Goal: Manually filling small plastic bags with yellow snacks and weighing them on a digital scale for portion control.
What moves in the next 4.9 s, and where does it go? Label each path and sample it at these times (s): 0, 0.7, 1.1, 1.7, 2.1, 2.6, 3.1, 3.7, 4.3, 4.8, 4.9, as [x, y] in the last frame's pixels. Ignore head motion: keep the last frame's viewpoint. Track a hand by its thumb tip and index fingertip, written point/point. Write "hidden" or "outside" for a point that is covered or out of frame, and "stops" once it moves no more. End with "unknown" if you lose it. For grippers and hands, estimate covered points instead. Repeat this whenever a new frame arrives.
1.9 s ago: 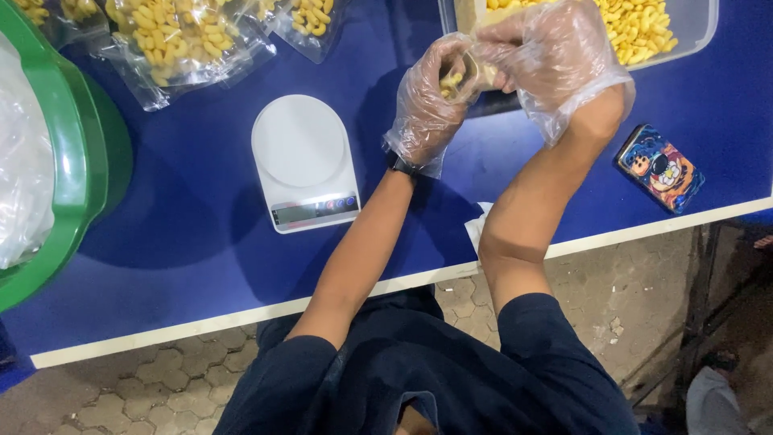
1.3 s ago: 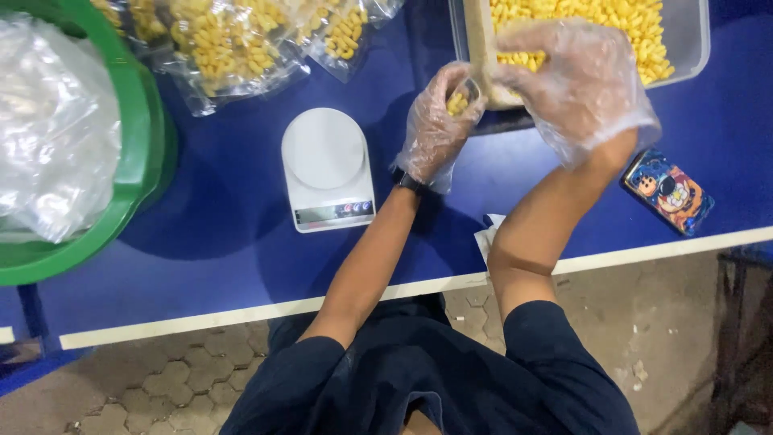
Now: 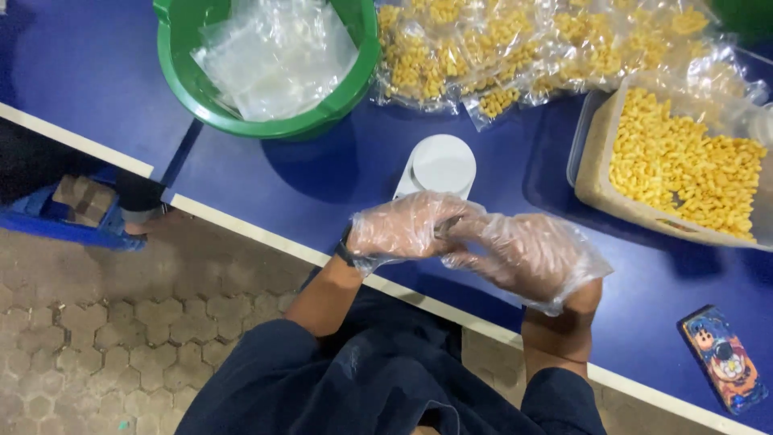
small clear plastic bag of yellow snacks: [444, 232] [425, 226] [427, 220] [437, 199] [454, 197] [563, 190] [572, 167] stops
left hand: [469, 245]/[471, 241] [458, 194]/[460, 196] [451, 180]/[447, 185] [423, 188]/[456, 163] [475, 224]/[482, 167] [573, 195]/[593, 163] [590, 163]/[592, 141] [593, 168]/[599, 144] stops
right hand: [458, 266]/[446, 229] [445, 208]/[465, 157] [442, 187]/[452, 187] [470, 169]/[471, 164] [478, 202]/[474, 173] [644, 162]/[652, 145] [629, 167]/[618, 157] [640, 146]/[639, 136] [632, 152]/[630, 145] [635, 161]/[618, 143] [628, 160]/[611, 147]

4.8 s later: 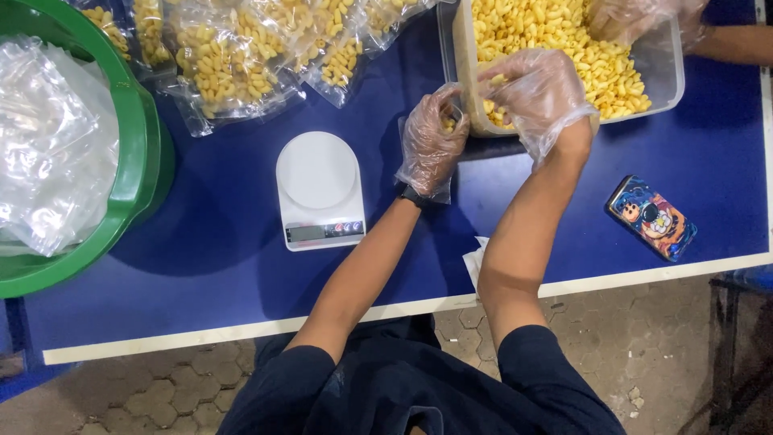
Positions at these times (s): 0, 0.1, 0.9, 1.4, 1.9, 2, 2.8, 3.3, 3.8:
small clear plastic bag of yellow snacks: [449, 121] [449, 120] [447, 120] [447, 119] [440, 122] [432, 132] [237, 291] [255, 303] [306, 291]
left hand: [464, 114]/[459, 89] [463, 114]/[458, 88] [465, 115]/[457, 89] [465, 115]/[457, 89] [460, 114]/[450, 80] [457, 129]/[451, 87] [291, 284]/[267, 244] [299, 295]/[287, 262] [337, 290]/[333, 259]
right hand: [502, 95]/[477, 81] [495, 97]/[472, 88] [485, 98]/[472, 86] [488, 72]/[472, 72] [471, 65]/[473, 57] [463, 80]/[471, 68] unknown

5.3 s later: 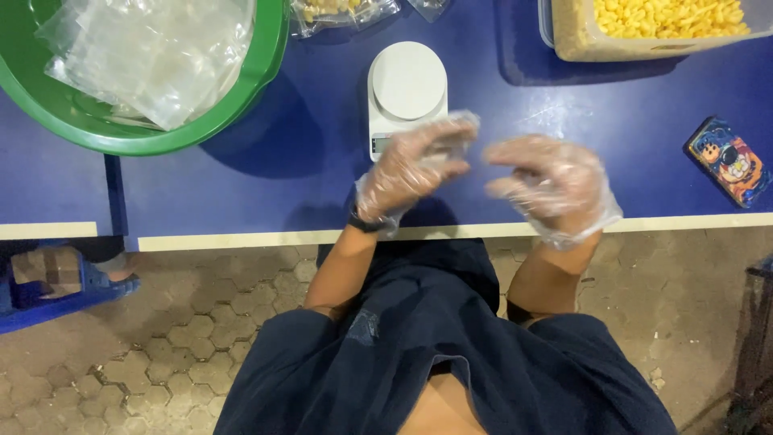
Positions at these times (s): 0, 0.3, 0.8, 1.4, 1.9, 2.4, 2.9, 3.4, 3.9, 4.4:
small clear plastic bag of yellow snacks: [442, 151] [403, 92] [404, 72] [399, 72] [399, 72] [399, 72] [399, 72] [399, 72] [461, 113] [491, 133]
left hand: [477, 167]/[474, 115] [412, 46]/[394, 13] [391, 11]/outside [327, 99]/[319, 83] [335, 95]/[332, 88] [349, 36]/[350, 54] [358, 40]/[359, 45] [369, 39]/[370, 39] [447, 108]/[440, 115] [482, 129]/[478, 130]
right hand: [480, 191]/[485, 160] [510, 143]/[506, 142] [490, 138]/[490, 142] [488, 126]/[486, 135] [484, 57]/[481, 71] [455, 32]/[472, 48] [453, 35]/[451, 38] [460, 33]/[460, 34] [473, 48]/[468, 43] outside

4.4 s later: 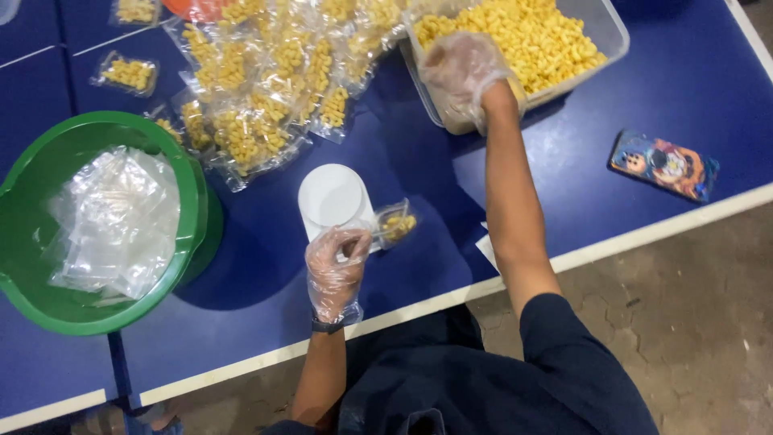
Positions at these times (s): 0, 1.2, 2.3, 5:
small clear plastic bag of yellow snacks: [393, 226] [410, 235] [401, 244] [326, 190]
left hand: [367, 233]/[364, 235] [387, 237]/[384, 236] [375, 252]/[371, 253] [292, 216]/[298, 216]
right hand: [427, 79]/[418, 69] [473, 82]/[456, 91] [419, 231]/[398, 225] unknown

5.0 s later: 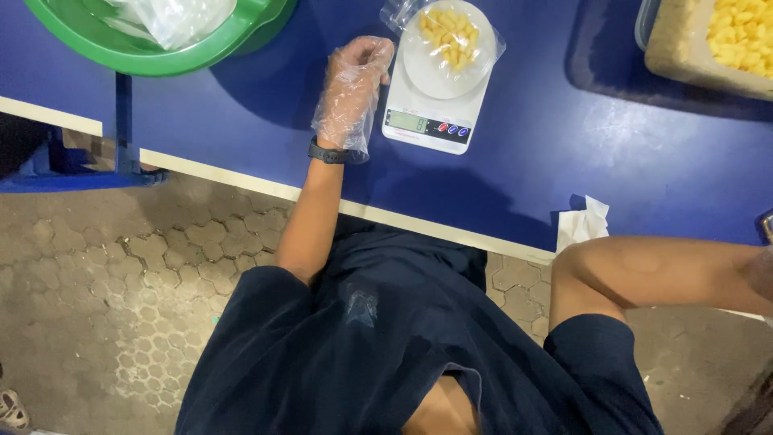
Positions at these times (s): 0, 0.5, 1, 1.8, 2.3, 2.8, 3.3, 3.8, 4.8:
small clear plastic bag of yellow snacks: [447, 36] [447, 36] [526, 102] [544, 150] [541, 164] [528, 177] [519, 177] [463, 78] [441, 53]
pinch of yellow snacks: hidden hidden hidden hidden [752, 53] [567, 174] hidden hidden hidden
left hand: [389, 47]/[395, 50] [403, 19]/[398, 27] [479, 109]/[471, 114] [510, 152]/[508, 141] [505, 161]/[508, 156] [496, 175]/[501, 168] [489, 171]/[495, 165] [417, 64]/[417, 76] [375, 68]/[380, 72]

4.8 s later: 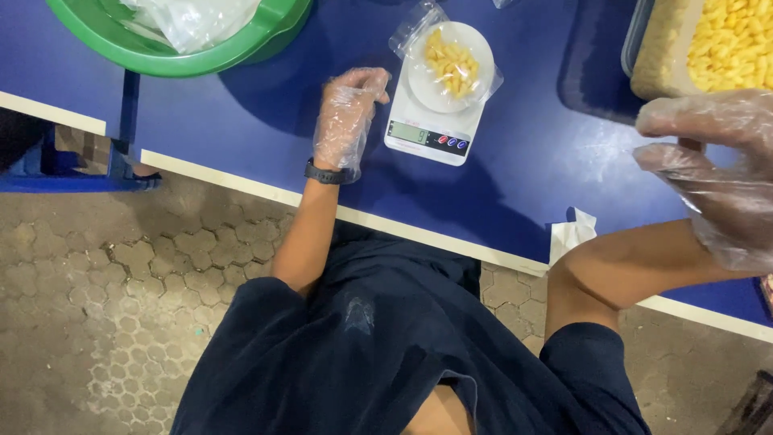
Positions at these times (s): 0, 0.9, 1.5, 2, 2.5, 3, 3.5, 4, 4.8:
small clear plastic bag of yellow snacks: [449, 62] [449, 62] [449, 62] [449, 62] [449, 63] [454, 166] [449, 193] [427, 208] [434, 210]
left hand: [384, 73]/[389, 77] [394, 74]/[393, 101] [395, 51]/[399, 50] [392, 46]/[397, 52] [398, 48]/[399, 48] [425, 149]/[426, 151] [455, 188]/[459, 168] [442, 194]/[443, 182] [450, 198]/[444, 192]
right hand: [635, 140]/[644, 127] [638, 129]/[648, 136] [639, 122]/[648, 119] [634, 126]/[664, 154] [598, 118]/[604, 96] [504, 176]/[492, 122] [520, 185]/[505, 152] [463, 177]/[480, 206] [471, 190]/[492, 201]

